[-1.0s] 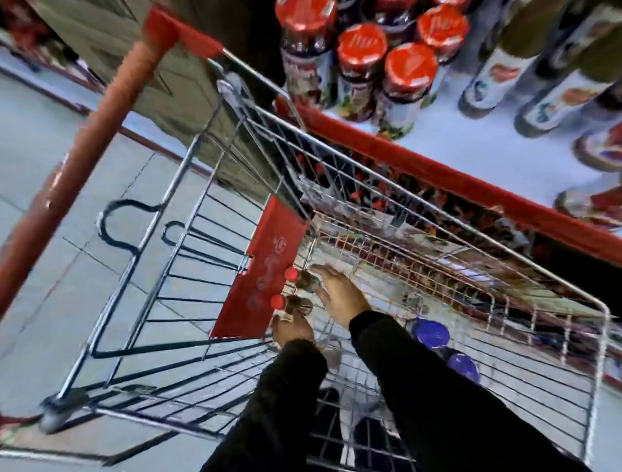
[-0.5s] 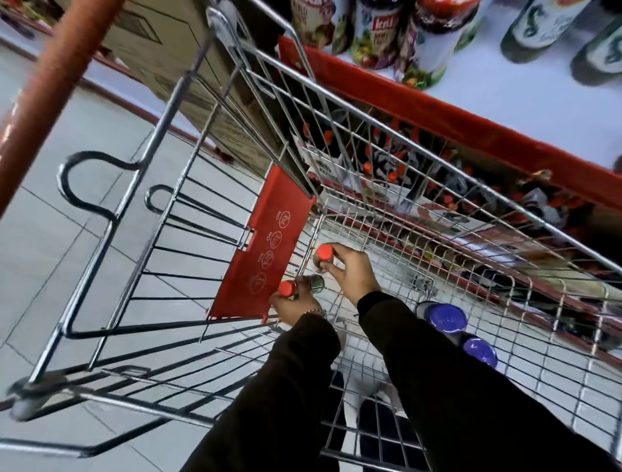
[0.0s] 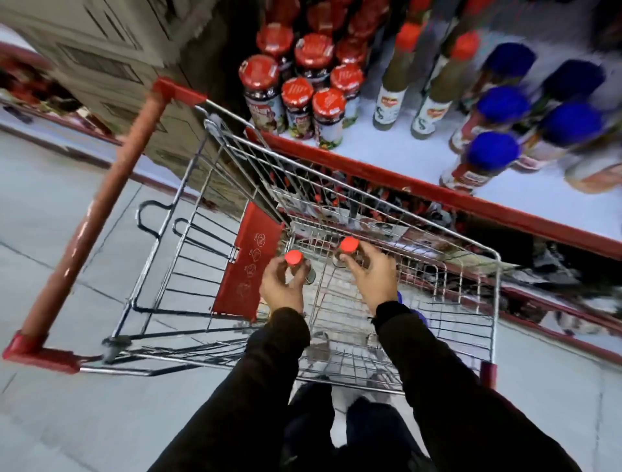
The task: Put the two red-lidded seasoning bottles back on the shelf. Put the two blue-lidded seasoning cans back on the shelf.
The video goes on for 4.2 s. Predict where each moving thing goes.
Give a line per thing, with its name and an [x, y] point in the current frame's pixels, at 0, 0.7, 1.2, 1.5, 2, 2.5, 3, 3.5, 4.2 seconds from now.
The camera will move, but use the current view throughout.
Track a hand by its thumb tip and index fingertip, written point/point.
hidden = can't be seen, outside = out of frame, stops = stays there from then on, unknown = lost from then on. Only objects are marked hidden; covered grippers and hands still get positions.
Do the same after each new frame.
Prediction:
red-capped green sauce bottle: [300, 268] [376, 139] [380, 130] stops
red-capped green sauce bottle: [346, 253] [434, 148] [422, 140] stops
blue-lidded jar with dark contents: [386, 300] [386, 300] [386, 300] [386, 300] [386, 300] [385, 301] [393, 293] [495, 245] [558, 182]
blue-lidded jar with orange label: [410, 321] [410, 321] [410, 321] [410, 321] [410, 321] [411, 321] [441, 310] [562, 269] outside
left hand: [307, 267]/[294, 262] [399, 124]/[386, 104] [402, 112]/[388, 100] [389, 131]/[374, 109] [383, 278]/[381, 249] [385, 311]/[380, 292] [399, 312]/[387, 287] [509, 270]/[483, 230] [572, 201]/[553, 168]
right hand: [340, 257]/[351, 242] [434, 142]/[450, 128] [426, 128]/[435, 120] [424, 153]/[442, 130] [420, 305]/[432, 274] [408, 335]/[414, 315] [427, 321]/[444, 302] [549, 282]/[580, 261] [619, 218]/outside

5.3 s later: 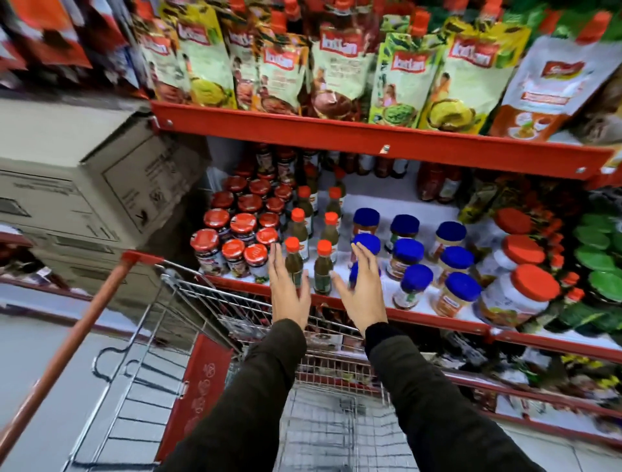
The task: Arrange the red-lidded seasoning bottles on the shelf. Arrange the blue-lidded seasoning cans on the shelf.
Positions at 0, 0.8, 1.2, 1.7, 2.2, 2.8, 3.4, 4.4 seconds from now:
left hand: [305, 270]/[279, 245] [298, 263]/[296, 250] [305, 257]/[291, 253] [298, 260]/[295, 249] [298, 262]/[292, 247] [375, 293]/[374, 281] [447, 285]/[415, 295] [434, 275]/[443, 279]
right hand: [333, 273]/[354, 246] [321, 266]/[325, 254] [319, 262]/[328, 253] [319, 267]/[328, 257] [319, 270]/[334, 254] [425, 280]/[433, 271] [421, 289]/[410, 295] [500, 306]/[476, 293]

